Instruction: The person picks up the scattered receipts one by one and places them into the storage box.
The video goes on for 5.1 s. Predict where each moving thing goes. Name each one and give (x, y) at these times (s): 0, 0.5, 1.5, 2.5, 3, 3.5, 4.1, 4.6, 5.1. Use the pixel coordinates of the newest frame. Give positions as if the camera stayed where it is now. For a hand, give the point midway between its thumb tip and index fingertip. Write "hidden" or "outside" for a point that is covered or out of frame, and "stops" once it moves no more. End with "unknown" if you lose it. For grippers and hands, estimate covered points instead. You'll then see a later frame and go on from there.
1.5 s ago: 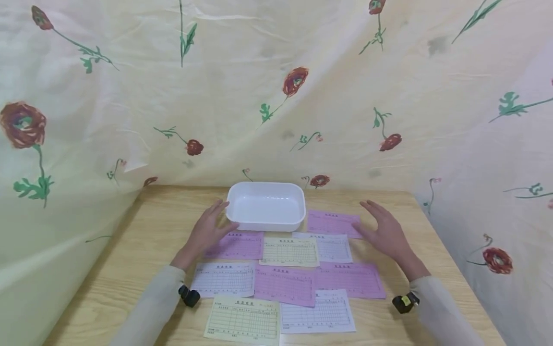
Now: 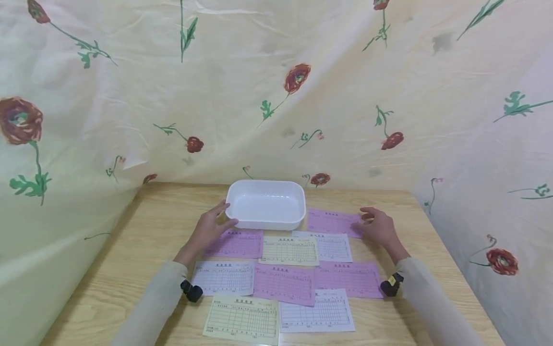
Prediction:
pink receipt: (334, 223) (335, 222) (340, 220) (347, 196) (334, 185) (311, 181) (285, 186) (270, 193) (262, 200)
right hand: (367, 217) (365, 220) (373, 215) (383, 190) (369, 180) (345, 176) (319, 181) (302, 186) (292, 191)

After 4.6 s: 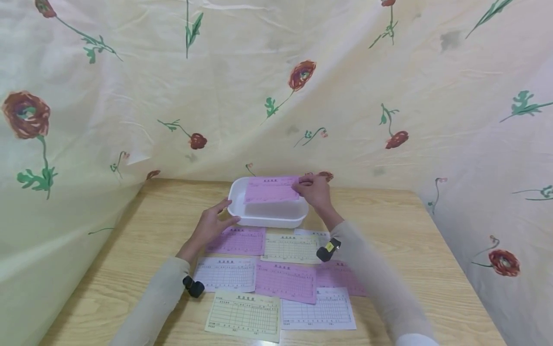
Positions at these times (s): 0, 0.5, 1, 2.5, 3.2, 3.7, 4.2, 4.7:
pink receipt: (273, 190) (265, 197) (263, 203) (262, 208) stops
right hand: (305, 184) (295, 189) (289, 194) (334, 189) (338, 226) (330, 237) (326, 237) (324, 238)

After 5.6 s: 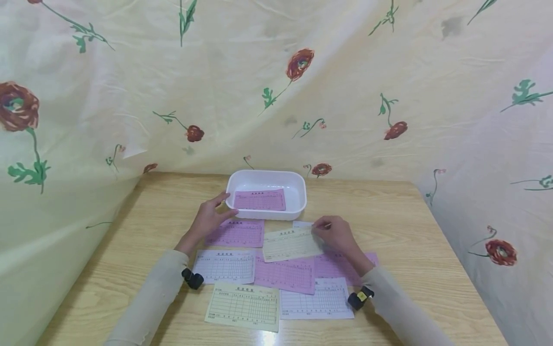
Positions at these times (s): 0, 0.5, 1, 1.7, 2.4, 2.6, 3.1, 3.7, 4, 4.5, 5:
pale yellow receipt: (293, 244) (301, 239) (302, 235) (296, 216) (288, 190) (284, 184) (272, 181) (261, 193) (259, 195) (258, 198) (259, 201)
right hand: (323, 229) (329, 223) (334, 219) (333, 203) (325, 182) (320, 175) (306, 171) (291, 181) (288, 183) (286, 184) (296, 176)

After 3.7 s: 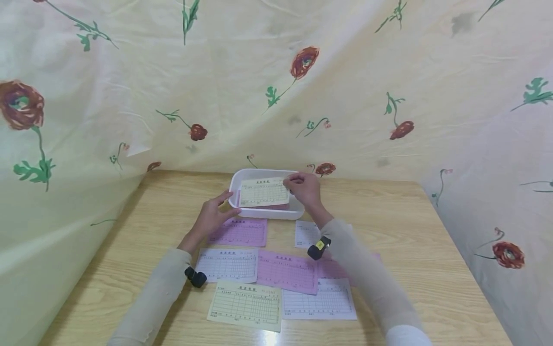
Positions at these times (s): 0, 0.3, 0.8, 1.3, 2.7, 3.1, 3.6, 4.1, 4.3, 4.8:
white receipt: (308, 234) (308, 234) (308, 234) (308, 234) (308, 234) (308, 234) (308, 234) (330, 238) stops
right hand: (294, 181) (291, 183) (289, 184) (299, 176) (361, 213) (361, 222) (359, 227) stops

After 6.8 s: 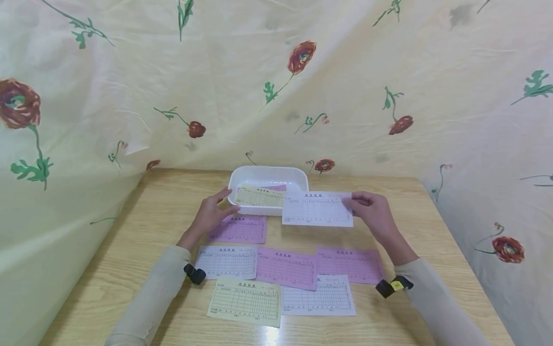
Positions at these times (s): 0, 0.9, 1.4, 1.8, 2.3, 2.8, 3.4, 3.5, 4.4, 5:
white receipt: (317, 209) (295, 182) (281, 174) (271, 179) (262, 188) (259, 192) (261, 197) stops
right hand: (355, 198) (332, 175) (315, 167) (305, 172) (293, 178) (288, 181) (297, 174) (302, 172) (355, 196) (382, 228)

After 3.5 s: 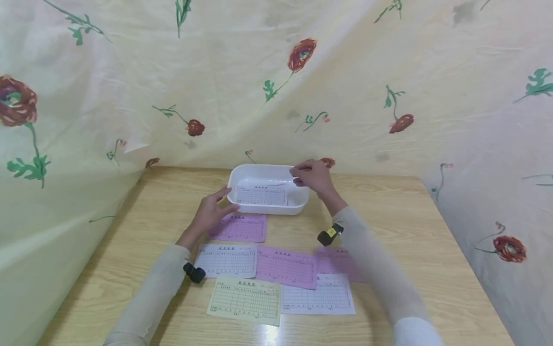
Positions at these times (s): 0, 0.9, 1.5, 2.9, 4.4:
pink receipt: (340, 263) (340, 263) (340, 263) (352, 281) (358, 265)
right hand: (302, 171) (354, 195) (382, 228) (382, 257) (391, 240)

